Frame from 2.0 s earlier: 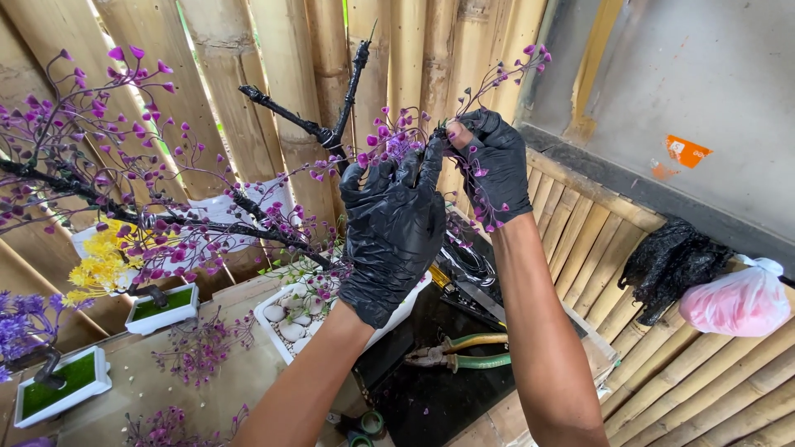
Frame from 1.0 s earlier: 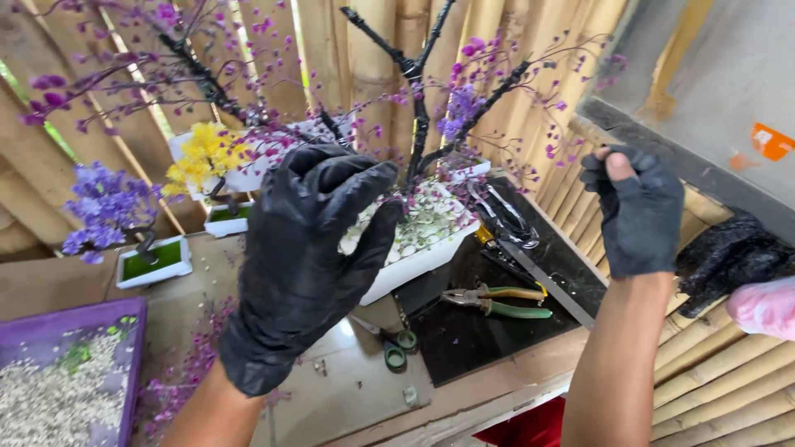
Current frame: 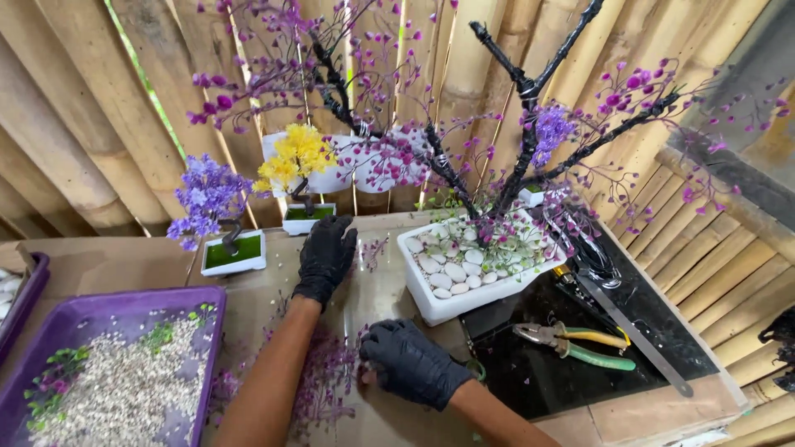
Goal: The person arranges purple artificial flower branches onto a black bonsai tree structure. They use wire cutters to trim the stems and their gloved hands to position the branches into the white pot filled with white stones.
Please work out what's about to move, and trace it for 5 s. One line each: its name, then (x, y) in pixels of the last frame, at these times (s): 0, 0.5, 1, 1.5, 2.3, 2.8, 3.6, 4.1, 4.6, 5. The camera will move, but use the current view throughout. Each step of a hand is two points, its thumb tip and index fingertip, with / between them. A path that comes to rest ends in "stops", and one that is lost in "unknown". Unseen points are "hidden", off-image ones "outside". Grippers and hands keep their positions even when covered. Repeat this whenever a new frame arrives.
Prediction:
purple flower sprig: hidden hidden hidden (313, 331) (419, 303) (555, 341) outside outside (778, 149) outside
left hand: (353, 230)/(350, 217) (341, 237)/(341, 218) (264, 300)/(285, 290) (252, 277)/(253, 286) (360, 299)/(374, 287) (516, 306)/(520, 297) (671, 224)/(677, 220) (684, 189)/(689, 182) (683, 171)/(702, 158) (684, 151)/(703, 131)
right hand: (366, 372)/(377, 364) (397, 353)/(385, 348) (358, 351)/(351, 333) (327, 372)/(323, 340) (383, 339)/(416, 328) (542, 311)/(552, 251) (673, 235)/(684, 231) (687, 204)/(710, 187) (721, 186)/(740, 142) (747, 76)/(752, 77)

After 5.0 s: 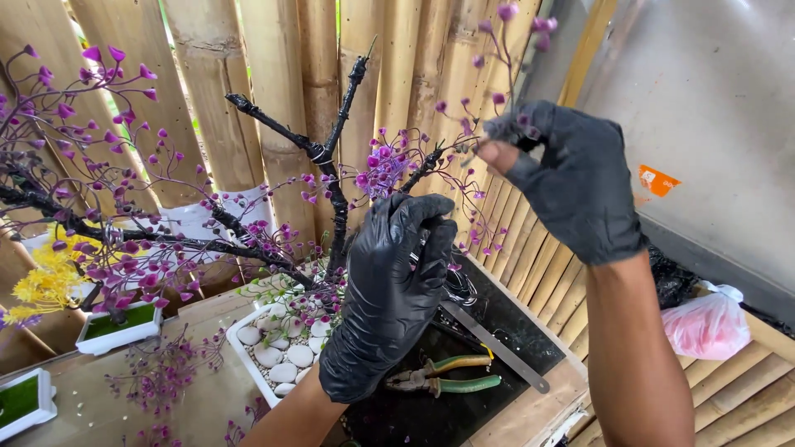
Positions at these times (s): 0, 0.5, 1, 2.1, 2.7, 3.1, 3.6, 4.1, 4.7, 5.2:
purple flower sprig: (499, 81) (436, 66) (426, 70) (419, 80) (416, 91) (423, 94) (429, 96) (436, 70) (433, 73) (407, 104)
left hand: (441, 226)/(449, 206) (445, 234)/(432, 185) (448, 237)/(430, 185) (459, 237)/(438, 177) (461, 240)/(440, 181) (467, 243)/(447, 183) (470, 241)/(440, 180) (466, 244)/(438, 185) (471, 257)/(437, 196) (440, 398)/(436, 310)
right hand: (476, 145)/(482, 144) (442, 116)/(454, 110) (442, 120)/(450, 117) (456, 136)/(443, 127) (435, 141)/(445, 132) (461, 136)/(462, 146) (462, 147)/(447, 121) (467, 135)/(449, 131) (464, 136)/(451, 139) (439, 132)/(449, 126)

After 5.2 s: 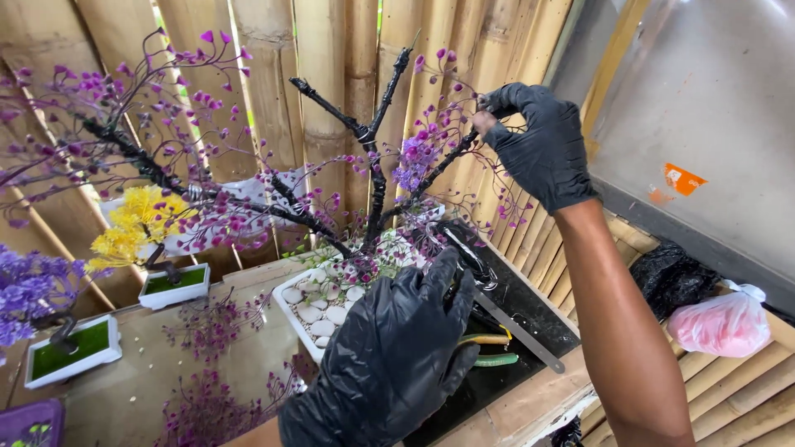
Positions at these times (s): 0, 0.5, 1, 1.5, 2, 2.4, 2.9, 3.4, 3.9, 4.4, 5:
purple flower sprig: (447, 84) (439, 110) stops
purple flower sprig: hidden hidden hidden hidden hidden hidden (165, 372) (220, 393) (231, 385) (242, 368) (323, 370)
left hand: (464, 343)/(465, 266) (165, 426)/(162, 364) (164, 378)/(151, 359) (207, 396)/(193, 364) (206, 389)/(179, 333) (224, 382)/(224, 350) (144, 364)/(135, 368) (225, 390)/(221, 365) (216, 391)/(210, 381) (217, 415)/(203, 354) (317, 370)/(318, 366)
right hand: (474, 111)/(483, 107) (440, 274)/(436, 268) (234, 411)/(242, 387) (240, 318)/(219, 288) (225, 343)/(223, 340) (245, 371)/(238, 369) (256, 373)/(257, 373) (249, 378)/(247, 375) (266, 367)/(264, 359) (279, 357)/(275, 353) (336, 372)/(336, 352)

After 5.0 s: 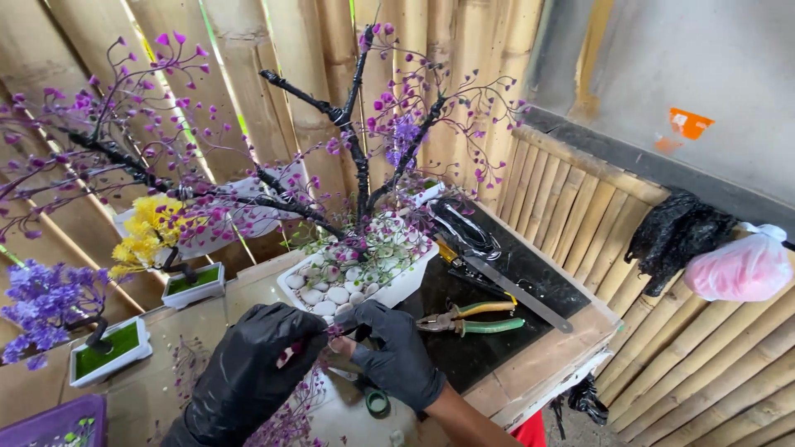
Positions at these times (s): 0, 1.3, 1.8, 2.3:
purple flower sprig: (325, 338) (474, 18) (475, 21) (470, 29)
left hand: (320, 338)/(320, 335) (471, 173)/(454, 118) (470, 176)/(457, 122) (473, 175)/(460, 123)
right hand: (338, 339)/(337, 322) (456, 63)/(463, 58) (456, 64)/(458, 65) (452, 75)/(459, 77)

